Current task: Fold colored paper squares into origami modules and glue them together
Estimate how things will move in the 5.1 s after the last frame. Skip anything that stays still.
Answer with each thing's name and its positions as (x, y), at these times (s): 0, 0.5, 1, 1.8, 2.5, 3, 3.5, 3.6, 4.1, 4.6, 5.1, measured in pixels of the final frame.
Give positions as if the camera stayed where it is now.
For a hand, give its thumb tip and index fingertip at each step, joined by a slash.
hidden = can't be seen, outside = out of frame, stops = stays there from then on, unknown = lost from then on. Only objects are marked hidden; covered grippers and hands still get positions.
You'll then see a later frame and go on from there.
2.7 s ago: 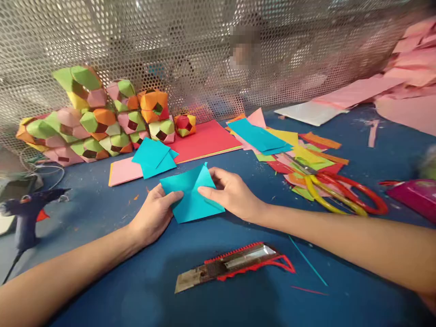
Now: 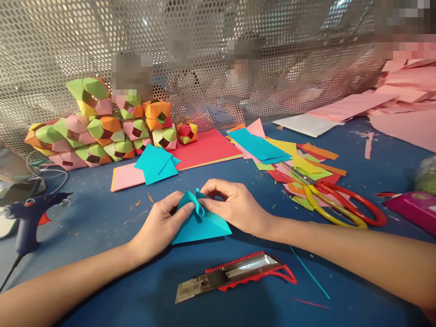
turquoise origami paper square: (200, 221) (199, 222) (195, 219) (197, 227) (199, 236) (195, 228) (196, 223) (195, 223) (197, 227) (198, 221) (199, 224)
left hand: (194, 206)/(190, 216) (197, 209)/(197, 217) (194, 204)/(193, 213) (196, 209)/(198, 211) (198, 214)/(198, 221) (196, 208)/(192, 214) (194, 204)/(190, 209) (193, 204)/(189, 209) (195, 202)/(196, 209) (196, 207)/(196, 205) (193, 208)/(195, 206)
right hand: (198, 201)/(201, 203) (197, 202)/(197, 205) (201, 202)/(198, 205) (197, 203)/(193, 202) (202, 192)/(204, 199) (279, 127)/(292, 149) (217, 176)/(218, 182) (198, 208)/(201, 204) (198, 211)/(223, 216) (200, 205)/(221, 214) (205, 208)/(201, 213)

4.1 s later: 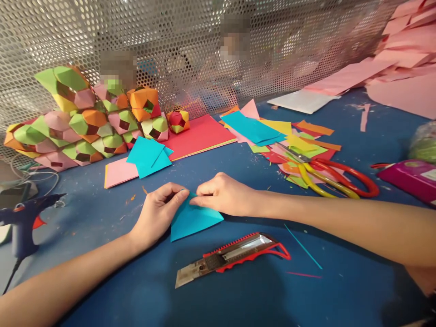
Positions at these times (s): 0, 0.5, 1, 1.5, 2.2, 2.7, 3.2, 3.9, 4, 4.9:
turquoise origami paper square: (191, 216) (192, 210) (193, 214) (193, 213) (190, 213) (192, 212) (193, 205) (194, 210) (194, 210) (191, 206)
left hand: (188, 193)/(189, 199) (189, 197)/(189, 195) (186, 198)/(189, 197) (186, 200)/(191, 196) (187, 200)/(186, 192) (188, 202)/(187, 192) (185, 193)/(193, 190) (182, 201)/(189, 199) (182, 201)/(190, 199) (186, 193)/(187, 194)
right hand: (191, 201)/(216, 204) (192, 194)/(214, 201) (198, 197)/(194, 202) (201, 201)/(192, 205) (197, 206)/(189, 205) (194, 196)/(197, 200) (197, 191)/(200, 196) (194, 199)/(195, 203) (193, 199)/(194, 203) (197, 188)/(200, 195)

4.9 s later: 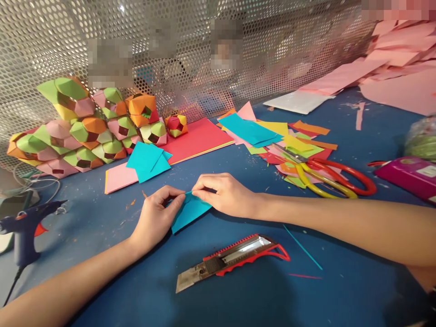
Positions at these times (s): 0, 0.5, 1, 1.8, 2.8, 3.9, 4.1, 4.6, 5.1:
turquoise origami paper square: (190, 210) (192, 216) (192, 215) (193, 216) (191, 217) (194, 206) (192, 208) (187, 201) (193, 204)
left hand: (185, 197)/(186, 197) (187, 203)/(191, 202) (184, 203)/(189, 204) (187, 206)/(192, 204) (182, 206)/(183, 206) (181, 206)/(183, 204) (178, 205)/(181, 202) (176, 198)/(174, 198) (180, 206)/(183, 203)
right hand: (195, 191)/(199, 199) (193, 202)/(195, 206) (193, 202)/(193, 205) (194, 204)/(197, 207) (190, 206)/(186, 201) (194, 193)/(192, 196) (191, 203)/(187, 199) (191, 200)/(191, 201) (193, 196)/(187, 197)

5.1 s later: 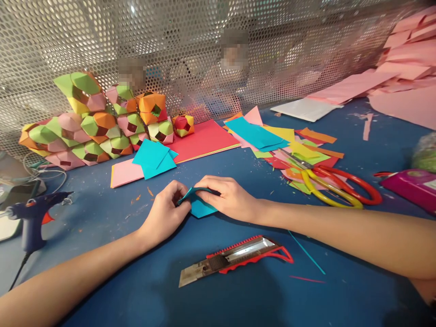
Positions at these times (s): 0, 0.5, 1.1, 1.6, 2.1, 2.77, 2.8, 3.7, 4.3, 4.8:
turquoise origami paper square: (198, 202) (199, 201) (201, 201) (199, 207) (199, 211) (198, 210) (199, 211) stops
left hand: (185, 203)/(188, 200) (188, 199)/(188, 197) (191, 196)/(189, 198) (190, 196)/(190, 197) (191, 198)/(190, 201) (192, 197)/(189, 202) (192, 198)/(189, 203) (194, 196)/(192, 203) (193, 196)/(194, 201) (193, 200)/(194, 199)
right hand: (199, 194)/(193, 194) (200, 193)/(196, 192) (200, 190)/(204, 189) (202, 201)/(201, 198) (204, 193)/(200, 196) (195, 195)/(198, 192) (194, 197)/(199, 193) (206, 168)/(196, 181) (193, 197)/(197, 194) (196, 194)/(200, 196)

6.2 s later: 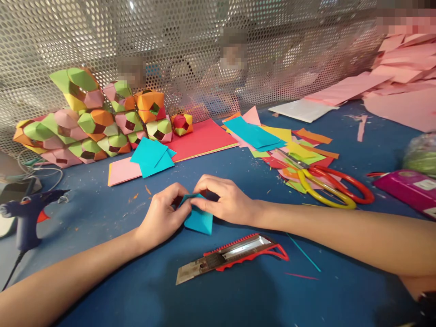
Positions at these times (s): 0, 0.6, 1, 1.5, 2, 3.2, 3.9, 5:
turquoise origami paper square: (198, 214) (198, 206) (194, 202) (198, 206) (197, 204) (195, 205) (189, 192) (188, 197)
left hand: (191, 201)/(190, 204) (186, 195)/(186, 199) (184, 192)/(183, 195) (187, 196)/(188, 198) (186, 196)/(184, 198) (184, 197)/(183, 197) (182, 191)/(180, 187) (188, 192)/(186, 194)
right hand: (193, 202)/(198, 200) (194, 193)/(195, 199) (195, 191)/(201, 202) (193, 197)/(199, 205) (196, 193)/(195, 195) (195, 195)/(190, 198) (199, 189)/(192, 177) (201, 198)/(205, 203)

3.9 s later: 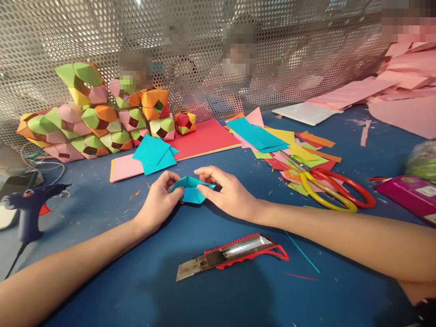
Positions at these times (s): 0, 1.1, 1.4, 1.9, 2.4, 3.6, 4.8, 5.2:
turquoise origami paper square: (191, 190) (190, 195) (193, 195) (193, 197) (193, 197) (192, 197) (190, 201) (188, 199)
left hand: (184, 188)/(182, 185) (190, 190)/(188, 192) (192, 189)/(192, 192) (189, 190)/(190, 194) (189, 192)/(192, 190) (188, 194)/(193, 192) (188, 194)/(191, 191) (187, 192)/(189, 192)
right hand: (201, 188)/(195, 175) (203, 196)/(208, 201) (204, 183)/(204, 190) (194, 192)/(195, 190) (194, 190)/(202, 192) (197, 191)/(202, 195) (199, 190)/(201, 197) (200, 189)/(204, 198)

